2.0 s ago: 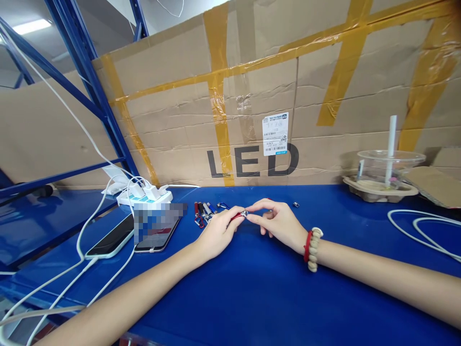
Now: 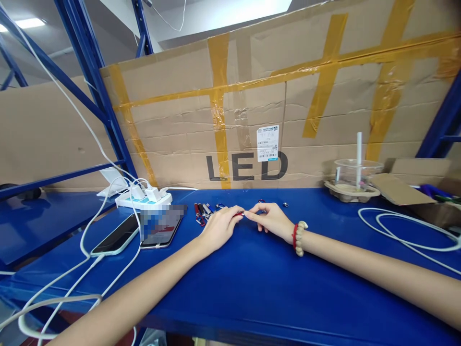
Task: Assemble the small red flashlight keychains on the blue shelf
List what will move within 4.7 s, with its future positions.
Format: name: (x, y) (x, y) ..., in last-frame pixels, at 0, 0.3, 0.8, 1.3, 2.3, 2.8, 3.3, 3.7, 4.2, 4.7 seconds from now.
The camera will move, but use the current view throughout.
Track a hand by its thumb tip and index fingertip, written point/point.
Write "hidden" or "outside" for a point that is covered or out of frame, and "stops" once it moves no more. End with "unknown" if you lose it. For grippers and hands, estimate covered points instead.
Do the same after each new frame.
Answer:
red carabiner clip with end cap: (264, 205) (264, 205) (262, 206) (254, 205) (256, 218) (255, 219) (247, 207) (246, 206) (250, 209) (248, 214)
left hand: (241, 215)/(245, 215) (235, 210)/(240, 208) (233, 211)/(238, 211) (236, 213)/(241, 214) (244, 216)/(248, 218) (243, 217)/(249, 218) (246, 213)/(248, 222) (250, 212)/(249, 221) (244, 205)/(245, 212) (246, 209)/(246, 215)
right hand: (243, 214)/(246, 218) (258, 199)/(259, 199) (261, 208)/(261, 209) (257, 204)/(255, 206) (248, 220)/(238, 208) (248, 220)/(247, 223) (252, 210)/(242, 203) (251, 211)/(241, 203) (249, 212)/(241, 199) (245, 218)/(242, 214)

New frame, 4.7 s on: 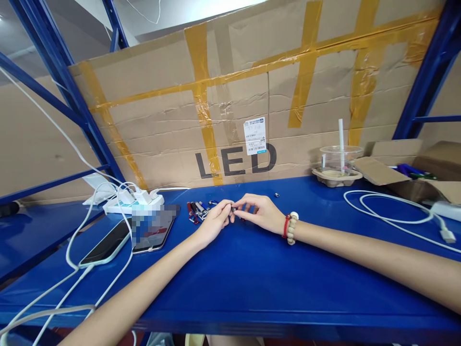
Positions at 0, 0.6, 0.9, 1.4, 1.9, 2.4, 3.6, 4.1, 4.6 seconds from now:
red carabiner clip with end cap: (239, 208) (241, 205) (243, 204) (242, 206) (248, 213) (250, 215) (240, 215) (241, 215) (244, 217)
left hand: (236, 203)/(237, 209) (234, 205)/(235, 206) (235, 207)/(238, 204) (237, 210)/(240, 207) (237, 211)/(236, 205) (238, 212)/(242, 209) (237, 210)/(240, 205) (235, 210)/(239, 199) (237, 210)/(242, 203)
right hand: (236, 212)/(233, 209) (237, 206)/(235, 204) (239, 205)/(233, 204) (238, 207)/(236, 207) (237, 203)/(237, 207) (238, 203)/(240, 205) (236, 207)/(233, 209) (237, 207)/(235, 203) (237, 210)/(242, 212)

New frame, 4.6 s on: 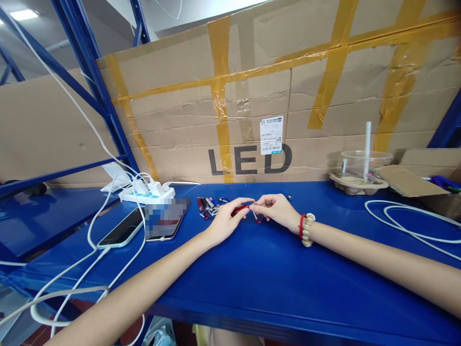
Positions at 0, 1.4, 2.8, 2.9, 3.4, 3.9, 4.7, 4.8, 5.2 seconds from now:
red mini flashlight: (241, 209) (247, 208) (246, 199) (247, 199) (249, 203) stops
red carabiner clip with end cap: (256, 216) (265, 213) (257, 204) (258, 208) (257, 211) (254, 213) (258, 213) stops
left hand: (250, 209)/(255, 202) (252, 208)/(253, 213) (247, 199)/(251, 205) (249, 199)/(252, 206) (252, 202)/(255, 209) (254, 206)/(258, 207) (249, 205)/(258, 200) (249, 205)/(257, 200) (255, 205)/(258, 195)
right hand: (249, 209)/(254, 211) (253, 199)/(257, 214) (251, 203)/(250, 201) (252, 202)/(251, 204) (254, 203)/(256, 208) (255, 206)/(262, 213) (251, 201)/(243, 195) (251, 202)/(243, 195) (254, 199)/(245, 193)

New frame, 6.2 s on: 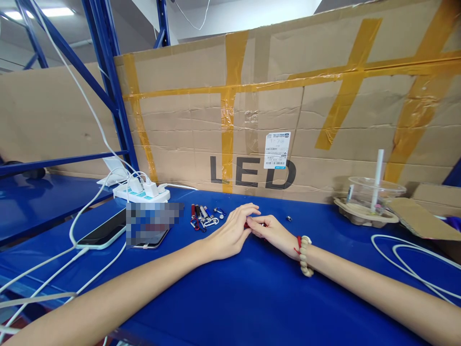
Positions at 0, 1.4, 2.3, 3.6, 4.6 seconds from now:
left hand: (250, 229)/(261, 214) (235, 203)/(243, 198) (235, 203)/(244, 200) (236, 204)/(244, 202) (248, 214)/(251, 210)
right hand: (246, 218)/(256, 235) (244, 220)/(240, 224) (245, 219)/(242, 220) (245, 218)/(242, 221) (251, 212)/(243, 215)

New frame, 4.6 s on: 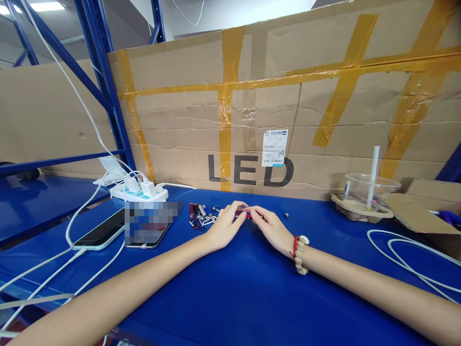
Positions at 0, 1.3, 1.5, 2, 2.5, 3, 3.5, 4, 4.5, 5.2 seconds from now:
left hand: (246, 212)/(250, 208) (235, 202)/(224, 212) (224, 200)/(216, 207) (217, 207)/(211, 211) (222, 205)/(216, 201) (233, 210)/(223, 200) (219, 207)/(204, 216) (210, 203)/(207, 206) (209, 211)/(226, 214) (216, 206)/(225, 210)
right hand: (250, 209)/(241, 213) (246, 227)/(239, 214) (249, 225)/(244, 213) (258, 215)/(268, 208) (257, 216)/(270, 206) (256, 213)/(254, 211) (247, 223)/(246, 215) (248, 221)/(246, 217) (242, 231)/(231, 216) (243, 230)/(235, 220)

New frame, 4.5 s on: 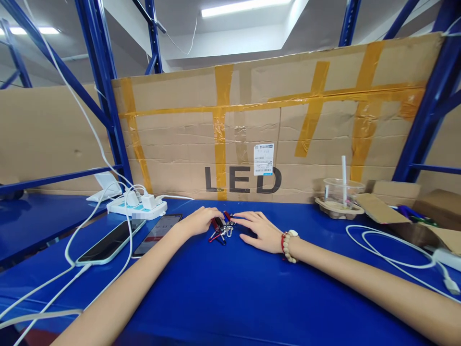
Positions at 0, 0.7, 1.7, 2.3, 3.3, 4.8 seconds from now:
red mini flashlight with clip: (215, 224) (215, 224) (212, 224) (228, 217) (234, 219) (235, 217)
left hand: (211, 218)/(226, 221) (217, 214)/(226, 217) (215, 233)/(221, 230) (237, 219)/(237, 218) (240, 220)/(243, 221) (246, 217)/(243, 216)
right hand: (242, 234)/(231, 221) (243, 234)/(235, 225) (245, 232)/(237, 228) (239, 226)/(236, 211) (246, 221)/(241, 225) (248, 217)/(242, 217)

